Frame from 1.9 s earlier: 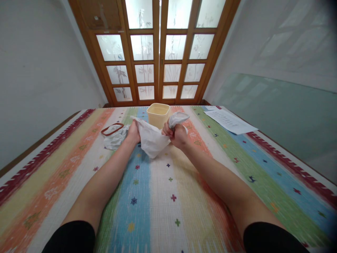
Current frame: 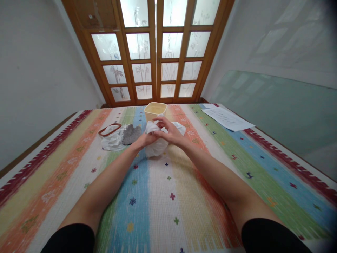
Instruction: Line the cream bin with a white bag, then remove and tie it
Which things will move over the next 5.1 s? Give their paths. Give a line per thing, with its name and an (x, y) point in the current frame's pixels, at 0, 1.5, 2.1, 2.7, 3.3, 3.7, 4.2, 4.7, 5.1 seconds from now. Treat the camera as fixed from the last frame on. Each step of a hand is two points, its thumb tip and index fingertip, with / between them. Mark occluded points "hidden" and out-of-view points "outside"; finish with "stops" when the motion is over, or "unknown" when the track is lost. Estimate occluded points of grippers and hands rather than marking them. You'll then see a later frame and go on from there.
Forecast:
right hand: (155, 131)/(152, 122) (164, 116)/(165, 124) (166, 116)/(167, 122) (163, 118)/(162, 123) (162, 121)/(163, 128) (155, 130)/(155, 126) (155, 133)/(154, 130) (157, 130)/(157, 130) (156, 129)/(154, 124)

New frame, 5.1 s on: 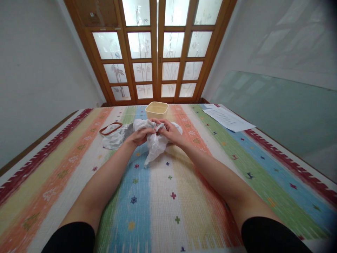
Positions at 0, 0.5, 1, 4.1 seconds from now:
white plastic bag: (156, 142) (156, 142) (156, 140) (162, 133)
left hand: (156, 133)/(159, 126) (155, 130)/(157, 122) (154, 124)/(154, 122) (156, 122)/(158, 124)
right hand: (157, 129)/(156, 123) (157, 132)/(154, 130) (157, 128)/(157, 129) (179, 108)/(173, 113)

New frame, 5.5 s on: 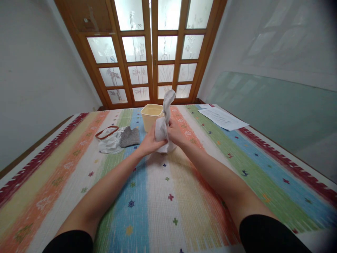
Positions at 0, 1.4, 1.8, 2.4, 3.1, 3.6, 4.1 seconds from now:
white plastic bag: (162, 130) (147, 131) (158, 132) (167, 129) (154, 120) (164, 135) (158, 133)
left hand: (167, 141)/(164, 124) (147, 127)/(149, 129) (155, 135)/(153, 128) (162, 141)/(163, 127) (159, 139)/(160, 134) (161, 144)/(164, 135) (155, 137)/(155, 132)
right hand: (160, 125)/(158, 124) (149, 142)/(152, 123) (156, 135)/(153, 134) (162, 126)/(159, 128) (154, 136)/(150, 131) (162, 127)/(164, 127) (157, 130)/(158, 126)

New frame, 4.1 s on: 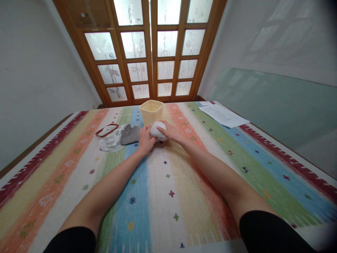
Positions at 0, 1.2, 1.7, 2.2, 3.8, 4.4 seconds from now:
white plastic bag: (158, 131) (159, 126) (156, 128) (160, 127) (205, 114) (203, 115)
left hand: (155, 135)/(156, 129) (157, 135)/(152, 127) (152, 132)/(146, 125) (158, 137)/(154, 123) (162, 144)/(164, 134) (162, 145)/(165, 135)
right hand: (157, 127)/(158, 123) (166, 124)/(164, 121) (163, 125)/(160, 125) (161, 127)/(159, 126) (207, 115)/(213, 115) (209, 112)/(219, 104)

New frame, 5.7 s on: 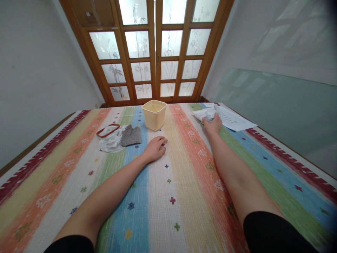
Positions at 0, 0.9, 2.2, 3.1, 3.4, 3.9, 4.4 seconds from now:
grey cloth: (131, 136) (128, 134) (157, 133) (154, 134) (157, 122) (150, 125) (155, 121)
left hand: (164, 148)/(168, 141) (145, 136)/(139, 132) (152, 132)/(154, 131) (146, 130)/(145, 123) (143, 131)/(143, 126) (150, 134)/(144, 124) unknown

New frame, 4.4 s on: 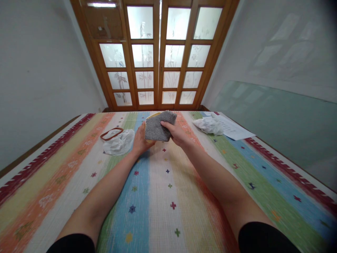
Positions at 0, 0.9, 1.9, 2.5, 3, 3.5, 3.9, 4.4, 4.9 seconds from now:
cream plastic bin: (160, 125) (169, 141) (168, 139) (167, 139) (167, 138) (162, 130) (165, 133) (161, 136) (168, 140)
grey cloth: (159, 126) (160, 149) (156, 146) (155, 149) (157, 148) (152, 136) (154, 132) (152, 145) (161, 140)
right hand: (162, 121)/(161, 119) (156, 149)/(157, 150) (158, 152)/(157, 152) (161, 153)/(160, 155) (162, 150)/(159, 151) (156, 144)/(155, 140) (151, 139)/(151, 136) (156, 150)/(155, 153) (157, 142)/(158, 142)

